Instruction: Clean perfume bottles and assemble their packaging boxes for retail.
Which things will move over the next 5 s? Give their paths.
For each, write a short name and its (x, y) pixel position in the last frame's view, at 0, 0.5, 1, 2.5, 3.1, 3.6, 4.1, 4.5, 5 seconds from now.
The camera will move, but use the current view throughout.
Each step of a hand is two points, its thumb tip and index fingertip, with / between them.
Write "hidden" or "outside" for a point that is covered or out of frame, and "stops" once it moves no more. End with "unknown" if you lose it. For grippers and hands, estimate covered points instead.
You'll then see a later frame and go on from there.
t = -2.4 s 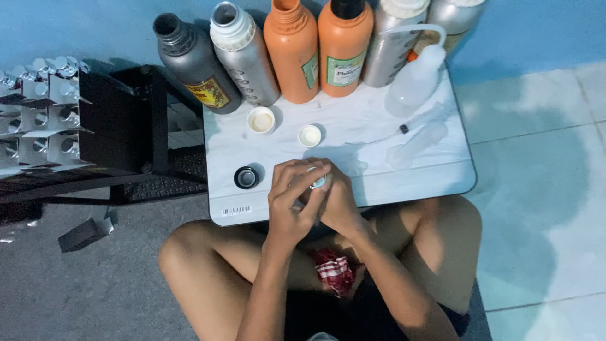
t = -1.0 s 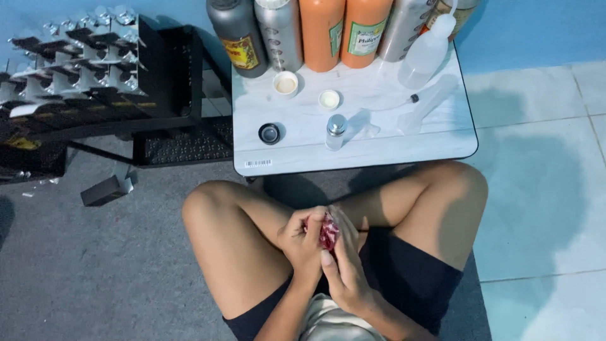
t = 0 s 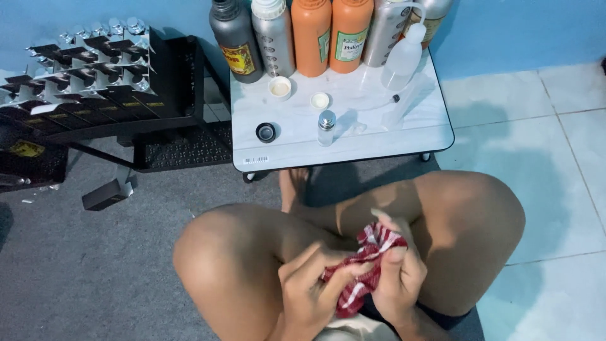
clear perfume bottle with silver cap: (326, 128) (326, 128) (326, 128) (319, 130) (322, 133) (320, 136) (332, 125) (353, 120) (325, 133)
red checked cloth: (365, 265) (343, 185) (323, 153) (298, 118) (304, 119) (305, 162) (321, 158) (313, 150) (314, 122)
left hand: (361, 260)/(356, 263) (324, 188)/(328, 194) (265, 157)/(268, 158) (305, 141)/(311, 143) (325, 159)/(310, 135) (281, 159)/(308, 153) (308, 152)/(315, 165) (298, 167)/(291, 162) (316, 150)/(310, 132)
right hand: (394, 250)/(381, 222) (346, 229)/(346, 225) (396, 160)/(395, 160) (318, 139)/(309, 134) (349, 124)/(306, 103) (307, 148)/(295, 132) (321, 138)/(312, 130) (338, 126)/(341, 110) (326, 148)/(329, 112)

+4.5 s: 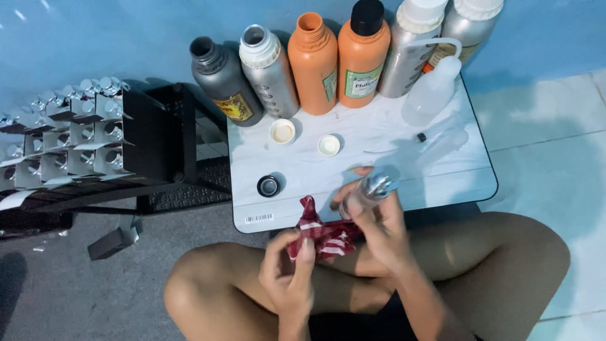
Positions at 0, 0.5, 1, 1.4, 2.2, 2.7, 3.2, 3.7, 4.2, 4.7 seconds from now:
clear perfume bottle with silver cap: (370, 192) (336, 220) (324, 222) (323, 257) (380, 194) (383, 192) (402, 190) (374, 167) (356, 187) (330, 198)
red checked cloth: (322, 237) (317, 234) (308, 238) (322, 277) (337, 217) (338, 212) (351, 208) (348, 208) (344, 213) (326, 218)
black bottle cap: (269, 186) (269, 186) (269, 186) (269, 186) (269, 186) (253, 141) stops
small white cap: (329, 145) (329, 145) (329, 145) (329, 145) (329, 145) (329, 145) (321, 130) (318, 125) stops
left hand: (306, 244)/(297, 237) (325, 247)/(316, 218) (320, 236)/(325, 207) (334, 270)/(330, 241) (287, 199)/(279, 189) (262, 152)/(260, 136) (329, 139)/(331, 135) (344, 205)/(343, 172) (339, 209)/(341, 186) (342, 210)/(325, 184)
right hand: (352, 203)/(354, 176) (337, 241)/(340, 183) (328, 245)/(328, 184) (350, 233)/(302, 195) (340, 212)/(366, 225) (338, 209)/(347, 207) (357, 205)/(364, 201) (363, 188)/(352, 174) (358, 202)/(355, 165) (352, 218)/(348, 168)

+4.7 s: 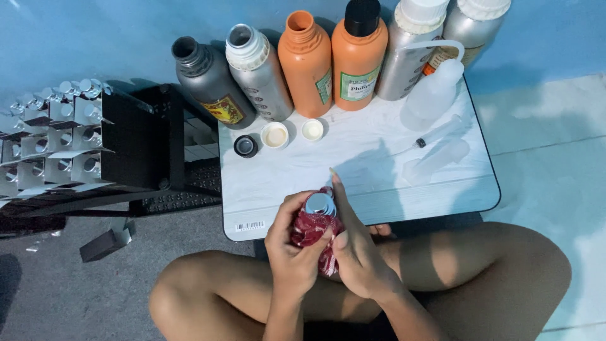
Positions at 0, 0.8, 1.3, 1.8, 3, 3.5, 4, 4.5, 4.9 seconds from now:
clear perfume bottle with silver cap: (319, 212) (420, 203) (486, 213) (492, 214) (468, 179) (544, 169) (505, 100) (551, 136) (546, 185)
red checked cloth: (315, 232) (229, 223) (310, 208) (366, 192) (355, 176) (405, 176) (407, 150) (325, 165) (245, 197)
clear plastic measuring cylinder: (437, 161) (437, 161) (437, 161) (437, 161) (438, 156) (503, 137) (491, 78) (481, 88) (481, 88)
left hand: (332, 223)/(315, 195) (208, 217)/(180, 220) (315, 226)/(314, 212) (372, 209)/(369, 189) (350, 193)/(358, 175) (413, 192)/(409, 177) (401, 163)/(409, 149) (321, 178)/(326, 162) (248, 205)/(248, 197)
right hand: (342, 235)/(340, 177) (402, 209)/(401, 188) (470, 219)/(469, 196) (475, 224)/(472, 194) (413, 173)/(460, 151) (495, 129)/(518, 131) (468, 87)/(505, 77) (505, 121)/(522, 112) (506, 155)/(528, 147)

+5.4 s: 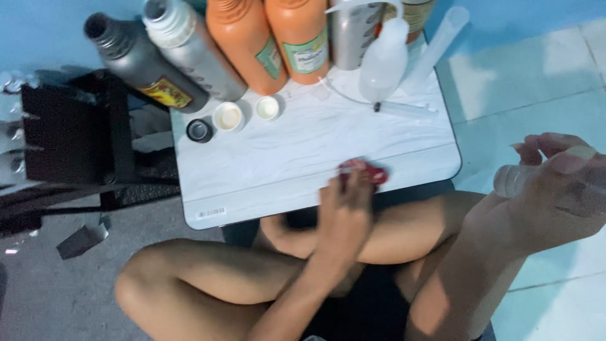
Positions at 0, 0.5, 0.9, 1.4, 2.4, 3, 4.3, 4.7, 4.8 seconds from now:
clear perfume bottle with silver cap: (554, 188) (568, 182) (530, 172) (381, 138) (306, 140) (301, 133) stops
red checked cloth: (363, 174) (426, 139) (373, 143) (245, 160) (305, 181) (373, 147) (352, 114) (366, 147) (392, 152)
left hand: (362, 197)/(363, 171) (420, 149)/(429, 134) (358, 151)/(373, 138) (241, 173)/(245, 167) (310, 192)/(313, 176) (392, 171)/(389, 170) (360, 133)/(351, 114) (366, 168)/(366, 146) (388, 175)/(390, 153)
right hand: (573, 148)/(562, 152) (569, 147)/(557, 156) (511, 138)/(525, 144) (363, 147)/(365, 127) (297, 158)/(318, 111) (369, 132)/(372, 126) (413, 138)/(410, 142) outside/(538, 150) outside/(515, 148)

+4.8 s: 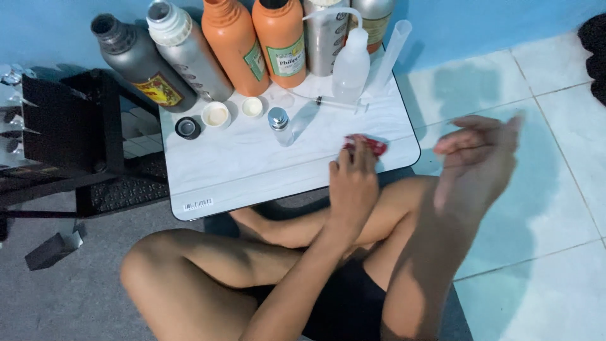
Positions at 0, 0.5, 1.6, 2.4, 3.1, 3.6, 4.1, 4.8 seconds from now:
red checked cloth: (365, 146) (378, 183) (283, 234) stops
black perfume box with white interior: hidden hidden hidden (127, 185) (112, 233) (235, 164) (244, 158) (253, 160)
left hand: (362, 162)/(363, 144) (385, 191)/(380, 185) (117, 197)/(103, 185) (113, 196)/(99, 189) (112, 259)/(96, 244) (199, 172)/(199, 145) (214, 169)/(232, 151) (227, 168)/(238, 163)
right hand: (520, 122)/(457, 125) (431, 125)/(398, 133) (135, 210)/(131, 185) (126, 187)/(133, 182) (111, 259)/(121, 225) (238, 185)/(247, 150) (234, 192)/(243, 150) (240, 179)/(248, 156)

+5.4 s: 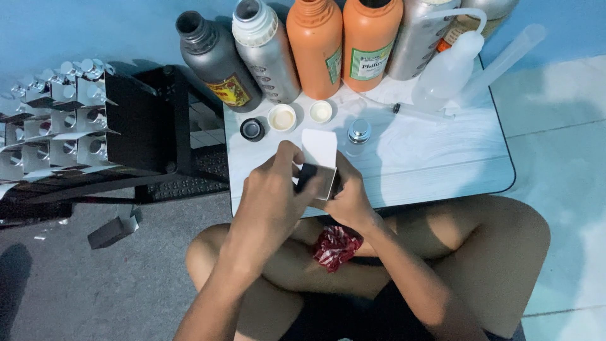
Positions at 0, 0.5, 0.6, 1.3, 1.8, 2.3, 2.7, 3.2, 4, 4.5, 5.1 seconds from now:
black perfume box with white interior: (318, 176) (321, 174) (322, 174) (313, 166) (312, 165) (312, 163) (313, 164) (312, 163) (312, 178) stops
left hand: (314, 182)/(300, 163) (294, 170)/(294, 165) (299, 174)/(296, 166) (293, 165)/(278, 151) (323, 178)/(311, 164) (322, 172)/(322, 176) (324, 177)/(308, 153) (322, 177)/(318, 167) (302, 155)/(317, 122) (293, 189)/(306, 186) (302, 189)/(304, 182)
right hand: (297, 190)/(313, 156) (300, 189)/(320, 146) (301, 186)/(320, 145) (300, 185)/(314, 158) (301, 181)/(310, 157) (302, 179)/(306, 148) (301, 182)/(310, 140) (296, 191)/(314, 135) (305, 196)/(301, 162) (313, 191)/(298, 165) (312, 203)/(302, 184)

